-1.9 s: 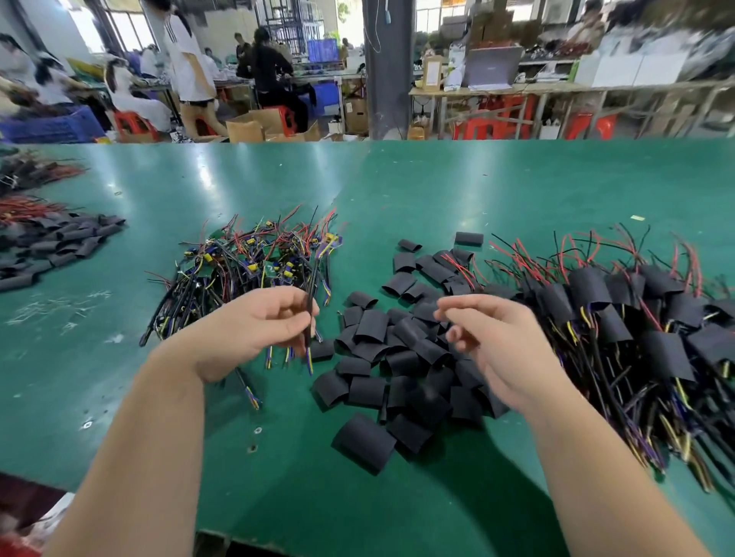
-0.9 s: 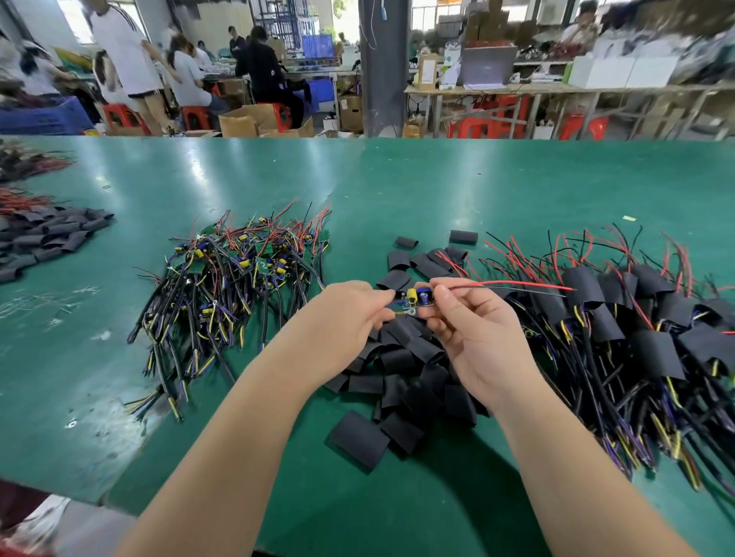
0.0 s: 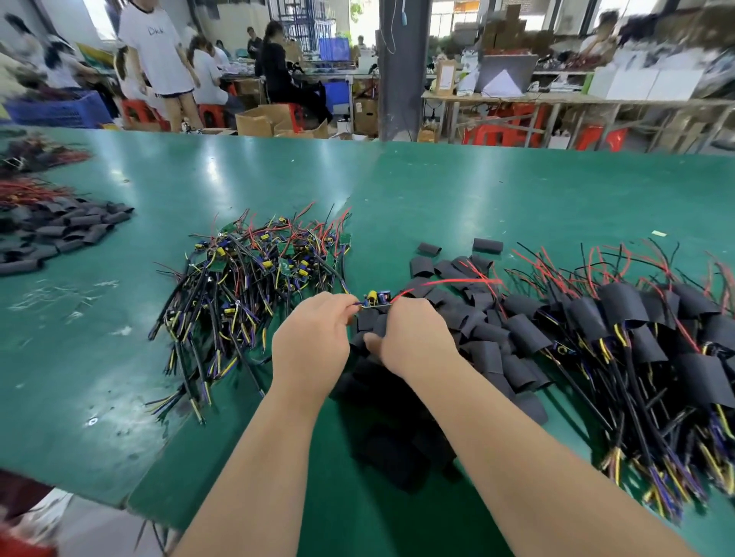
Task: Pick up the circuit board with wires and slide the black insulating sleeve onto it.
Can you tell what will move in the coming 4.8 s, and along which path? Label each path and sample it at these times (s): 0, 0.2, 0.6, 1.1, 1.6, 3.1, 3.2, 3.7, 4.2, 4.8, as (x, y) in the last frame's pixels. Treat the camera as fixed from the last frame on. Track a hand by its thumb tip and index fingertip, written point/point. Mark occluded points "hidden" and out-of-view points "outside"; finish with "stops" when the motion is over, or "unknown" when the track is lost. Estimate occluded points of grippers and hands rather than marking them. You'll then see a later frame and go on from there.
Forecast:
circuit board with wires: (377, 300) (373, 296) (369, 293) (398, 312) (425, 316) (406, 312) (405, 313) (418, 322) (416, 321) (402, 314)
black insulating sleeve: hidden hidden hidden hidden (459, 349) (555, 283) (554, 282) (460, 307) (458, 310) (442, 319)
left hand: (345, 307)/(353, 302) (343, 303)/(351, 299) (335, 300)/(347, 293) (370, 310)/(376, 313) (403, 320)/(398, 321) (383, 317)/(389, 312) (382, 316)/(388, 308) (396, 323)/(400, 320) (392, 317)/(398, 323) (382, 307)/(386, 307)
right hand: (366, 332)/(391, 323) (369, 333)/(390, 316) (367, 337)/(388, 326) (409, 312)/(423, 322) (432, 307)/(430, 332) (589, 270)/(544, 266) (585, 269)/(540, 267) (457, 313)/(456, 290) (452, 322)/(456, 294) (430, 343)/(442, 301)

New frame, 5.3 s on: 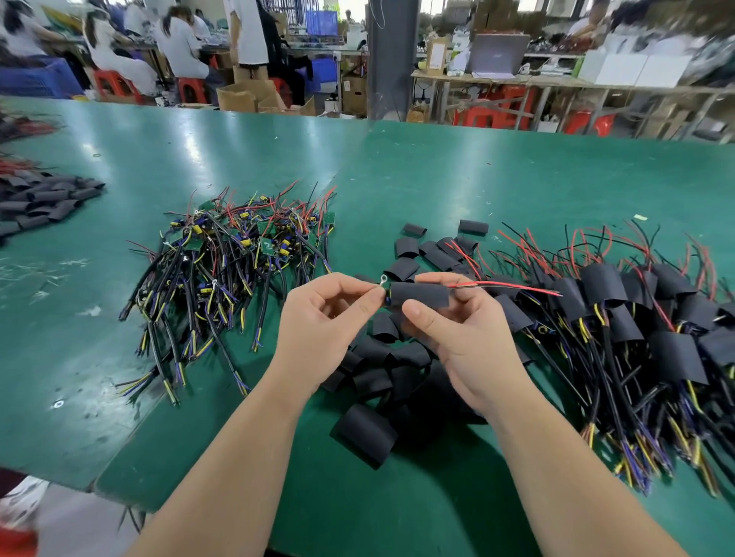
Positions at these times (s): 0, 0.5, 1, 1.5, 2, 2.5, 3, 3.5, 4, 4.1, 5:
circuit board with wires: (399, 294) (402, 294) (401, 301) (568, 245) (498, 308) (508, 311) (518, 315) stops
black insulating sleeve: (419, 295) (421, 294) (410, 300) (571, 239) (497, 304) (507, 308) (517, 312) stops
circuit board with wires: hidden hidden hidden hidden hidden (288, 224) (392, 235) (420, 300) (424, 292) (412, 279) (352, 275)
left hand: (379, 291)/(381, 293) (374, 293)/(378, 289) (370, 299)/(376, 295) (280, 287)/(280, 276) (296, 262)/(288, 249) (296, 232)/(285, 222) (339, 332)/(377, 304) (372, 317)/(383, 313) (401, 302)/(402, 292) (394, 293)/(387, 294) (321, 281)/(330, 278)
right hand: (407, 311)/(414, 280) (422, 287)/(409, 294) (401, 297)/(400, 281) (576, 240)/(583, 219) (484, 302)/(478, 282) (483, 314)/(471, 302) (443, 292)/(427, 275) (431, 282)/(437, 290) (439, 280)/(445, 285) (436, 284)/(440, 272) (321, 387)/(310, 352)

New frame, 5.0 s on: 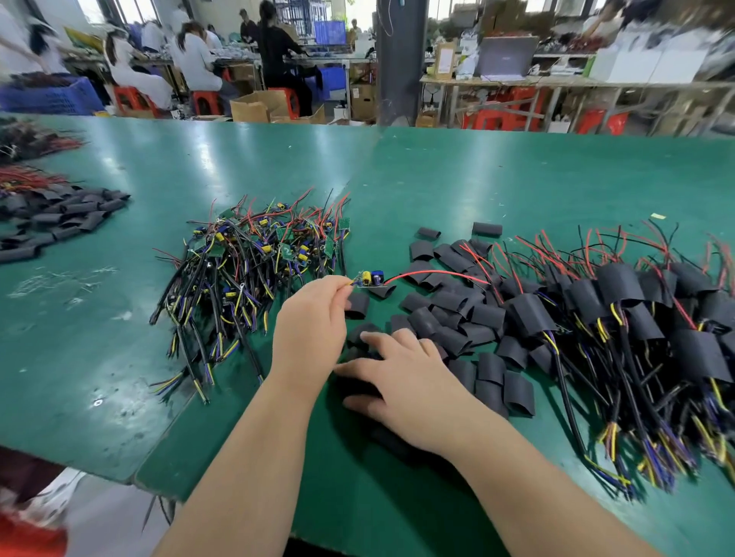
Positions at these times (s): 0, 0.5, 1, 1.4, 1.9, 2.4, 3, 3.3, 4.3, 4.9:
circuit board with wires: (370, 278) (365, 274) (366, 273) (368, 275) (362, 265) (370, 267) (371, 267) (361, 260) (425, 289) (401, 281)
black insulating sleeve: (386, 430) (386, 430) (386, 430) (389, 397) (479, 283) (528, 273) (531, 265) (520, 273) (466, 282) (444, 289)
left hand: (340, 284)/(348, 281) (334, 282)/(344, 281) (335, 281)/(347, 281) (338, 282)/(347, 282) (331, 277)/(342, 276) (340, 276)/(350, 274) (342, 277)/(352, 274) (332, 272)/(343, 268) (389, 296)/(394, 291) (371, 286)/(380, 288)
right hand: (342, 386)/(331, 352) (428, 338)/(428, 330) (431, 342)/(422, 325) (365, 417)/(398, 393) (484, 265)/(498, 280) (546, 257)/(522, 269) (550, 249)/(533, 265) (535, 257)/(521, 270) (487, 267)/(474, 258) (445, 298)/(464, 280)

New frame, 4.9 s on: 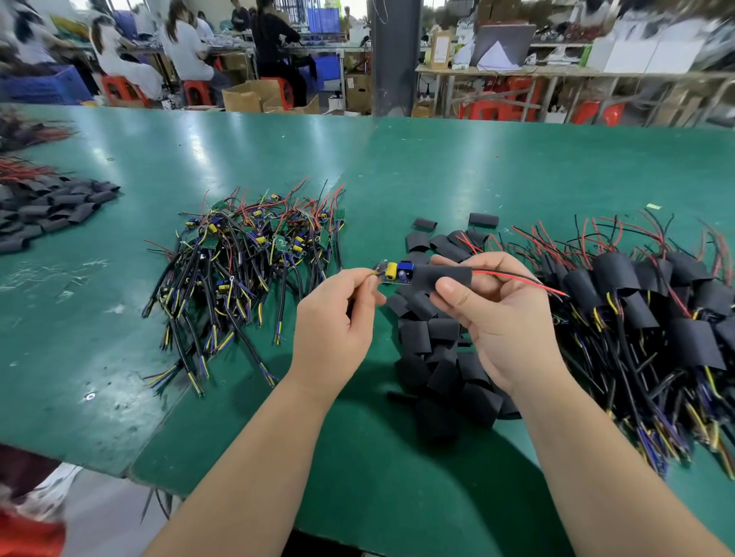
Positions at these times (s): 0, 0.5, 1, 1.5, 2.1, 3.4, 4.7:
circuit board with wires: (397, 271) (410, 279) (427, 285) (434, 284) (526, 243) hidden hidden
black insulating sleeve: (441, 278) (447, 278) (434, 285) (442, 282) (535, 237) hidden hidden
left hand: (367, 275)/(377, 278) (381, 290)/(387, 290) (390, 295)/(391, 292) (398, 292)/(401, 287) (341, 265)/(358, 272) (330, 277)/(316, 303) (367, 296)/(371, 295)
right hand: (443, 287)/(462, 269) (440, 281)/(467, 272) (432, 288)/(449, 278) (440, 278)/(446, 276) (522, 233)/(522, 228) (505, 298)/(503, 297) (507, 254)/(487, 249)

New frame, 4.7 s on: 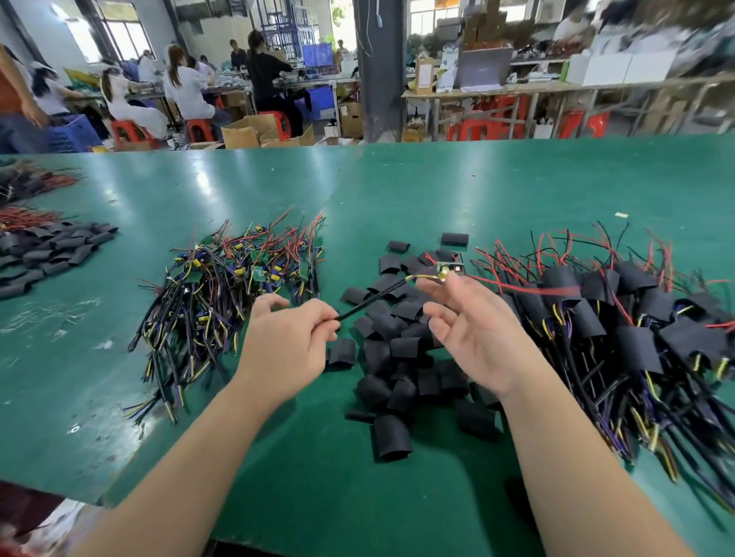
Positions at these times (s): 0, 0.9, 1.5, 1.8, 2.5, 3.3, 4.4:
circuit board with wires: (448, 271) (412, 308) (403, 310) (393, 309) (359, 296) stops
left hand: (329, 322)/(333, 320) (398, 311)/(395, 304) (392, 314)/(382, 315) (381, 322)/(371, 320) (339, 299)/(346, 302) stops
right hand: (447, 277)/(434, 272) (416, 298)/(416, 310) (411, 297)/(408, 306) (400, 302)/(400, 309) (451, 305)/(438, 301) (414, 320)/(412, 310) (476, 256)/(477, 260)

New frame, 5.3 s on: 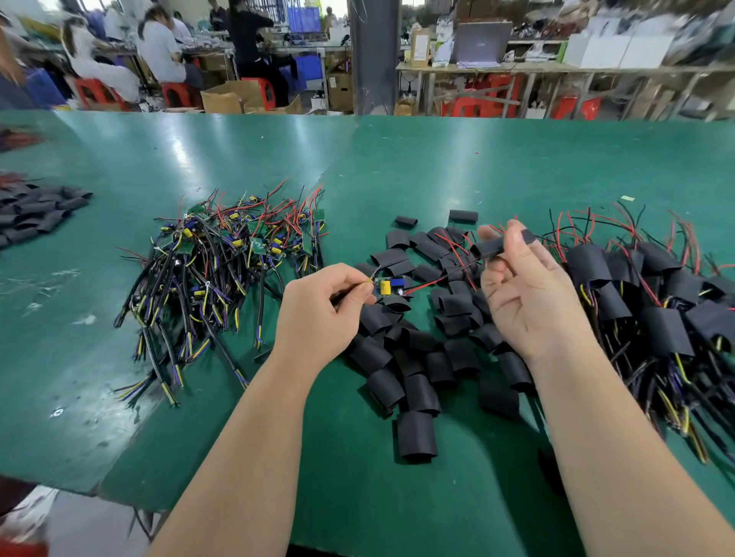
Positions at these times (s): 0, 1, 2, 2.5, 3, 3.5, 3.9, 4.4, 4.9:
circuit board with wires: (390, 286) (398, 280) (413, 272) (408, 282) (612, 181) hidden hidden hidden hidden
black insulating sleeve: (501, 243) (437, 269) (431, 272) (414, 280) (615, 174) hidden hidden hidden hidden
circuit board with wires: hidden hidden hidden hidden hidden hidden hidden (319, 211) (439, 260)
left hand: (361, 283)/(370, 287) (374, 285)/(382, 291) (390, 280)/(394, 282) (391, 288)/(379, 278) (324, 256)/(326, 256) (307, 285)/(306, 267) (297, 274)/(295, 289) (287, 250)/(292, 244) (398, 284)/(403, 275)
right hand: (512, 230)/(506, 226) (434, 268)/(446, 262) (440, 255)/(432, 261) (401, 282)/(409, 258) (603, 200)/(629, 201) (544, 267)/(535, 263) (481, 293)/(476, 291) (467, 288)/(458, 286) (454, 254)/(451, 247)

